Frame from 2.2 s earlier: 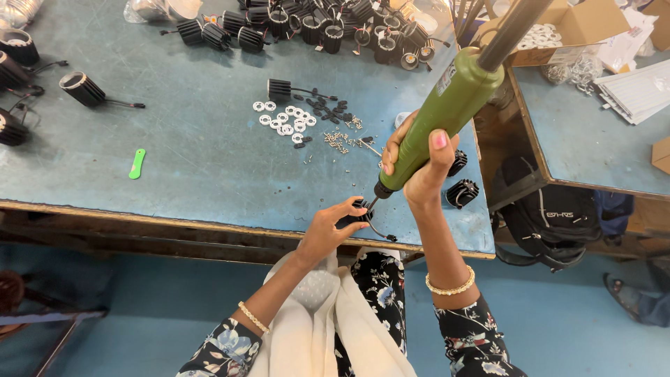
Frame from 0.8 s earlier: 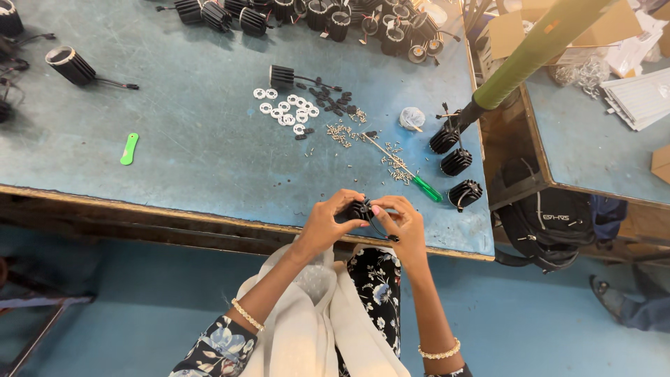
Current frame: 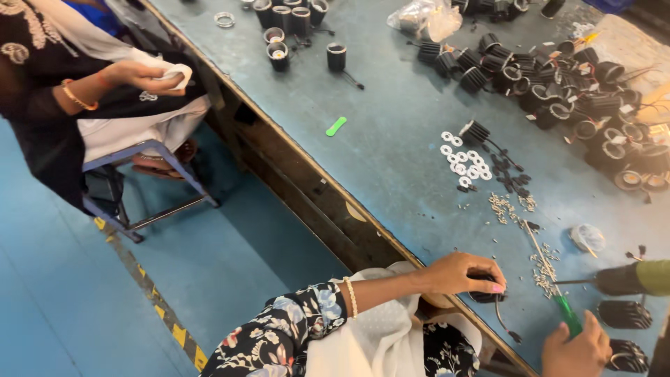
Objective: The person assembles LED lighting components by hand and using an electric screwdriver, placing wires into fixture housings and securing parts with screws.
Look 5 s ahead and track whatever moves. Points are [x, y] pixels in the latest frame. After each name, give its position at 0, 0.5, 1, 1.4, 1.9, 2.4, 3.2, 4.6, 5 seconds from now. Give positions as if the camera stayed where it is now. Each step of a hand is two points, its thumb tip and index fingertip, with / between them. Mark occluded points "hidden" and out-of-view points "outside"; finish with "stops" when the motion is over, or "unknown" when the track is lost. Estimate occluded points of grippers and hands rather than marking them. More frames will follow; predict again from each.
green-handled manual screwdriver: [555, 285] [626, 324] outside [654, 355] [643, 350] [644, 349] [641, 345] outside [591, 372]
black finned LED housing with cable: [485, 287] [500, 299] [506, 303] [507, 303] [505, 301] [504, 302] [505, 302] [502, 298] [508, 307]
left hand: [499, 291]/[500, 290] [510, 303]/[513, 299] [512, 303]/[515, 303] [514, 304]/[516, 302] [513, 304]/[516, 302] [513, 304]/[515, 302] [515, 306]/[517, 304] [509, 305]/[517, 298] [510, 335]/[529, 292]
right hand: [565, 325]/[579, 318] [666, 357]/outside outside outside outside outside outside outside outside

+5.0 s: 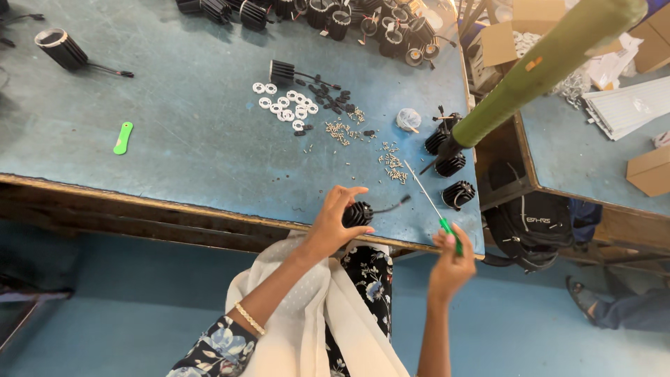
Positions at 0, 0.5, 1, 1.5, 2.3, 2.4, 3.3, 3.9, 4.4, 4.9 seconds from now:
green electric screwdriver: [534, 75] [534, 75] [534, 75] [534, 75] [534, 75] [534, 75] [534, 75] [534, 75] [524, 88] [513, 116]
green-handled manual screwdriver: [438, 215] [428, 181] stops
black finned LED housing with cable: [357, 215] [364, 225] [364, 225] [364, 225] [364, 227] [365, 228] [367, 224] [362, 225] stops
left hand: [373, 232]/[367, 191] [381, 238]/[371, 210] [383, 238]/[367, 211] [381, 235]/[367, 213] [378, 241]/[369, 216] [377, 241]/[369, 217] [375, 235]/[371, 216] [338, 138]/[336, 133] [343, 136]/[338, 134] [377, 212]/[370, 191]
right hand: [451, 234]/[453, 224] [387, 221]/[384, 210] [377, 223]/[367, 212] [376, 225]/[369, 214] [376, 232]/[373, 222] [376, 235]/[372, 225] [374, 231]/[370, 223] [414, 204]/[414, 191] [514, 88]/[518, 81] [586, 155]/[506, 141]

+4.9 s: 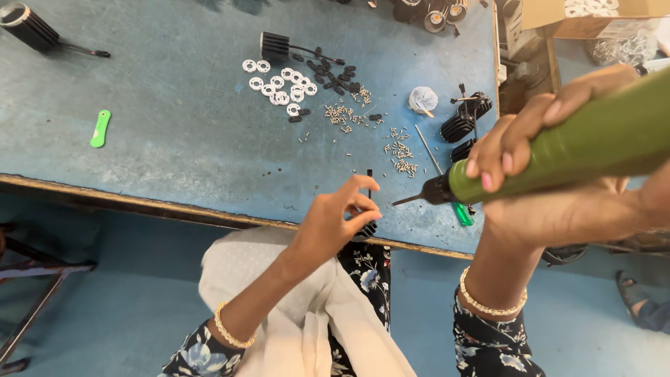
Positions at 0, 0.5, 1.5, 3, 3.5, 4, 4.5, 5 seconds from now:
green electric screwdriver: [571, 147] [566, 159] [524, 153] [508, 139] [508, 136] [519, 131] [507, 130] [500, 122]
black finned LED housing with cable: [364, 225] [364, 225] [363, 223] [366, 215] stops
left hand: [378, 214]/[372, 188] [379, 224]/[375, 199] [358, 230]/[368, 203] [373, 232]/[370, 208] [373, 230]/[370, 207] [374, 229]/[365, 192] stops
right hand: outside/[548, 145] outside/[517, 161] [521, 188]/[460, 159] [510, 170]/[450, 149] [514, 175]/[450, 148] [541, 162]/[466, 143] [521, 160]/[456, 144] [505, 161]/[443, 139]

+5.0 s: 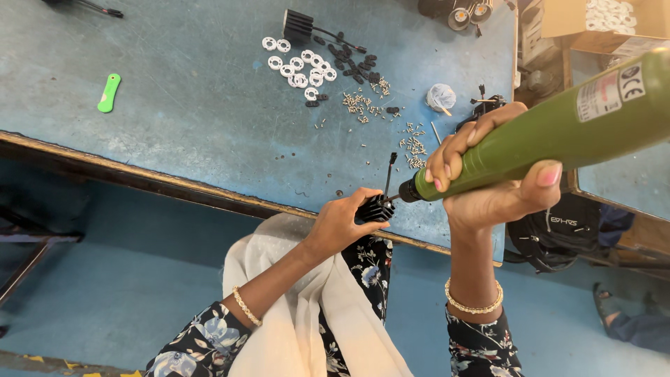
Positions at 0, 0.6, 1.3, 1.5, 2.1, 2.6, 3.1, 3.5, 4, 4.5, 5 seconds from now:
green electric screwdriver: [544, 131] [556, 156] [560, 154] [561, 153] [559, 155] [554, 151] [560, 140] [561, 129] outside [649, 169] [577, 206]
black finned LED housing with cable: [375, 209] [376, 210] [375, 209] [375, 209] [376, 209] [375, 209] [376, 208] [376, 207] [376, 201] [391, 235] [376, 230]
left hand: [387, 225]/[377, 193] [388, 227]/[377, 194] [388, 224]/[377, 191] [387, 225]/[377, 190] [388, 225]/[378, 192] [388, 225]/[378, 191] [389, 224]/[377, 190] [390, 223]/[377, 190] [388, 203]/[378, 193] [409, 246]/[393, 219] [394, 248]/[379, 214]
right hand: [563, 172]/[482, 143] [602, 189]/[506, 161] [608, 186]/[514, 159] [609, 186]/[515, 161] [613, 186]/[515, 158] [589, 185]/[503, 155] [587, 179]/[500, 150] [583, 167]/[498, 142] outside/[635, 158] outside/[602, 178] [623, 262]/[546, 211]

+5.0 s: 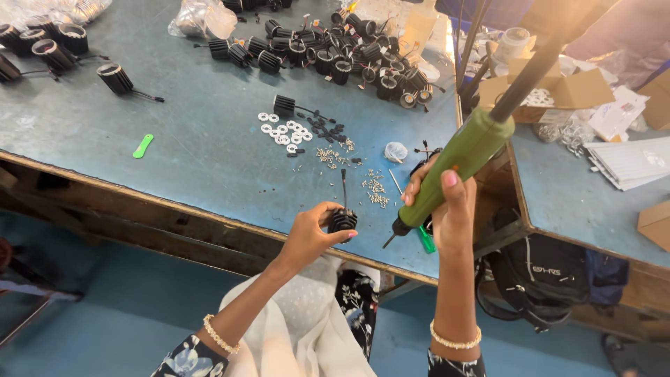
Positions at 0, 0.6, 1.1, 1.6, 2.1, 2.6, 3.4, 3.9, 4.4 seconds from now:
green electric screwdriver: [452, 170] [449, 138] [420, 131] [426, 134] [411, 134] [415, 133] [425, 131] [456, 106] [456, 106]
black finned LED housing with cable: [341, 223] [326, 205] [327, 204] [329, 204] [329, 203] [330, 204] [332, 205] [276, 165] [171, 94]
left hand: [354, 234]/[344, 213] [346, 226]/[340, 201] [350, 225]/[346, 202] [352, 225]/[347, 202] [351, 225]/[347, 202] [352, 224]/[347, 200] [354, 226]/[349, 202] [304, 177]/[302, 168] [195, 115]/[177, 91]
right hand: [451, 176]/[429, 171] [451, 146]/[415, 143] [424, 133]/[395, 141] [437, 137]/[405, 138] [393, 132]/[390, 142] [404, 131]/[392, 138] [433, 128]/[410, 129] [491, 151]/[496, 156] [379, 206]/[390, 200]

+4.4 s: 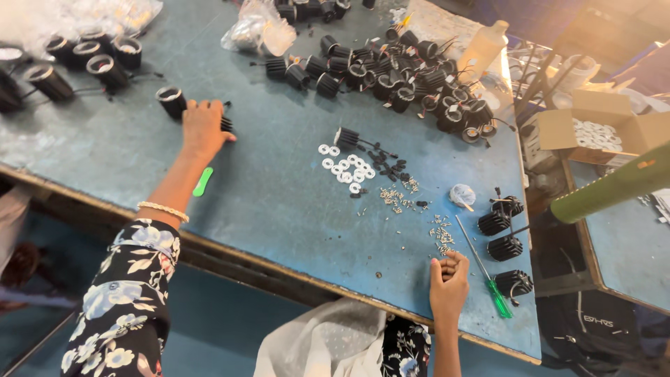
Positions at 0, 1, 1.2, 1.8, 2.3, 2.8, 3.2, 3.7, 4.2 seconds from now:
black finned LED housing with white connector: [296, 76] [300, 76] [306, 88] [403, 313] [398, 298] [402, 295] [400, 297] [404, 300] [403, 303]
left hand: [236, 139]/[220, 112] [310, 86]/[288, 70] [319, 97]/[293, 78] [403, 341]/[373, 290] [406, 299]/[400, 278] [406, 285]/[404, 279] [397, 278]/[399, 285] [401, 282]/[402, 286] [401, 280]/[401, 290]
right hand: [435, 260]/[447, 254] [438, 259]/[438, 261] [441, 263]/[441, 263] [409, 313]/[391, 289] [388, 315]/[382, 304] [394, 317]/[381, 311] [386, 320]/[383, 313] [384, 324]/[383, 318] [383, 331]/[382, 326]

